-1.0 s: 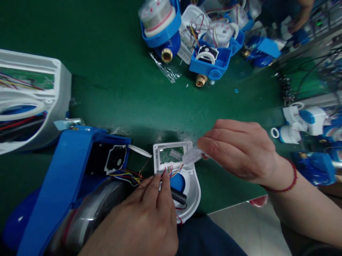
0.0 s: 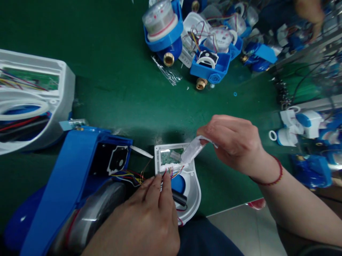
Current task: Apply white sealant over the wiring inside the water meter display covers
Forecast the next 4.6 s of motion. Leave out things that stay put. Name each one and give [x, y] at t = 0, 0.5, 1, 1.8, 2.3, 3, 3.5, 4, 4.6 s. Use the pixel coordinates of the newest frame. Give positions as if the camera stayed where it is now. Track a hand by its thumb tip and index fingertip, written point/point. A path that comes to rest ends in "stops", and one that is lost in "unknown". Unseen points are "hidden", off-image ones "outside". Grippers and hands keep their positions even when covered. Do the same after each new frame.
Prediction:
white sealant tube: [194, 149] [195, 147] [198, 159] [247, 151] [269, 134] [278, 134] [268, 109] [248, 104] [255, 126]
blue water meter with wired white cover: [99, 185] [100, 185] [97, 188] [56, 142] outside outside stops
blue water meter with wired white cover: [212, 55] [212, 55] [212, 55] [212, 55] [212, 55] [220, 59] [178, 165] [165, 155] [134, 224]
left hand: [167, 202]/[173, 185] [160, 207]/[171, 185] [162, 210]/[173, 185] [120, 168]/[128, 167] outside/[48, 94] [224, 77]/[221, 60] [134, 179]/[171, 149] [169, 131]/[158, 113] [129, 211]/[119, 178]
right hand: [212, 132]/[201, 145] [212, 131]/[202, 145] [206, 150]/[207, 157] [241, 157]/[236, 150] [248, 144]/[254, 140] [268, 140]/[263, 135] [270, 111]/[260, 110] [252, 109]/[239, 105] [267, 117]/[256, 120]

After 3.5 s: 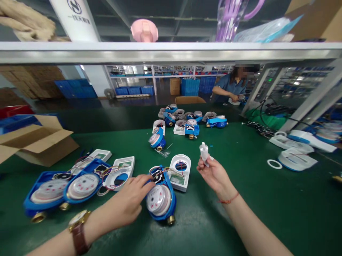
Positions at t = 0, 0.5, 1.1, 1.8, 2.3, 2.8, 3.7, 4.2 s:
white sealant tube: [204, 153] [197, 154] [203, 163] [206, 201] [194, 186] [184, 197] [170, 199] [168, 202]
blue water meter with wired white cover: [161, 195] [159, 195] [140, 231] [144, 216] [145, 216] [143, 217] [142, 212] [142, 212]
left hand: [141, 203]/[158, 187] [155, 178]/[154, 173] [137, 210]/[136, 204] [142, 193]/[144, 187] [164, 195]/[163, 199] [160, 200]/[162, 205] [161, 202]/[168, 198] [163, 200]/[169, 201]
right hand: [205, 153]/[202, 155] [199, 156]/[194, 156] [204, 157]/[201, 160] [201, 207]/[201, 207] [193, 190]/[193, 191] [194, 195]/[189, 199] [174, 200]/[169, 202] [169, 206]/[168, 204]

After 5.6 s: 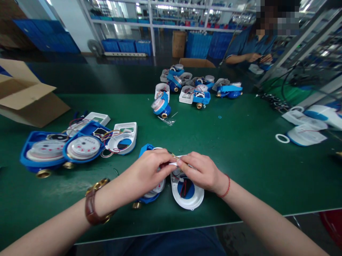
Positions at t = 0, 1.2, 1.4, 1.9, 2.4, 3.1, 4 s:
white sealant tube: [177, 166] [184, 165] [189, 163] [184, 161] [182, 159] [189, 160] [193, 158]
blue water meter with wired white cover: [152, 176] [152, 176] [151, 168] [147, 170] stops
left hand: [175, 166]/[178, 168] [174, 164]/[179, 170] [177, 170]/[186, 173] [166, 167]/[169, 169] [162, 166]/[173, 168] [163, 167]/[170, 170] [160, 165]/[170, 170]
right hand: [182, 168]/[179, 170] [189, 161]/[185, 165] [188, 163]/[188, 167] [191, 162]/[184, 160] [192, 157]/[182, 154] [201, 161]/[188, 156] [203, 156]/[195, 156]

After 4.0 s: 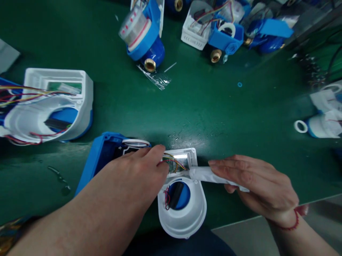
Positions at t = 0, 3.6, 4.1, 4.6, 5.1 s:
white sealant tube: [212, 176] [190, 158] [192, 159] [198, 159] [205, 159]
blue water meter with wired white cover: [118, 181] hidden hidden hidden [126, 192]
right hand: [233, 176]/[216, 175] [202, 151]/[188, 156] [203, 153]/[191, 156] [211, 154]/[195, 156] [219, 152]/[207, 158]

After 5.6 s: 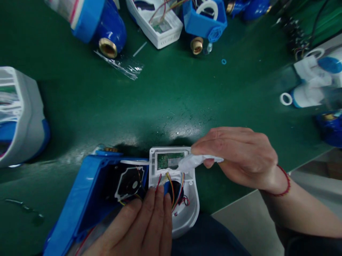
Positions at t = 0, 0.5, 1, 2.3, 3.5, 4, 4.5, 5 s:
white sealant tube: [196, 161] [202, 166] [200, 184] [148, 140] [246, 104] [280, 111] [277, 108] [275, 121]
blue water meter with wired white cover: [111, 205] [112, 204] [114, 198] outside outside stops
blue water meter with wired white cover: [206, 14] [206, 14] [206, 14] [206, 14] [206, 14] [206, 14] [208, 13] [182, 170]
right hand: [210, 151]/[195, 160] [219, 159]/[206, 170] [202, 179]/[202, 184] [157, 128]/[146, 128] [249, 107]/[236, 101] [294, 113]/[274, 109] [293, 108]/[272, 108] [285, 123]/[269, 116]

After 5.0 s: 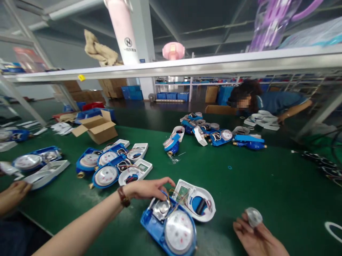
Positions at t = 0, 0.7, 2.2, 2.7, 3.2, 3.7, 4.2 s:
white sealant tube: [253, 218] [216, 225] [192, 202] [190, 203] [192, 202] stops
blue water meter with wired white cover: [172, 222] [159, 219] [159, 228] stops
left hand: [171, 194]/[175, 189] [169, 193]/[173, 183] [179, 201]/[179, 210] [177, 202]/[179, 211] [177, 203]/[179, 210] [178, 206]/[179, 213] [177, 207]/[177, 213]
right hand: [255, 218]/[252, 213] [216, 219]/[220, 221] [199, 204]/[193, 200] [197, 205]/[190, 201] [196, 203]/[191, 200] [196, 201]/[190, 198] [200, 202]/[192, 196]

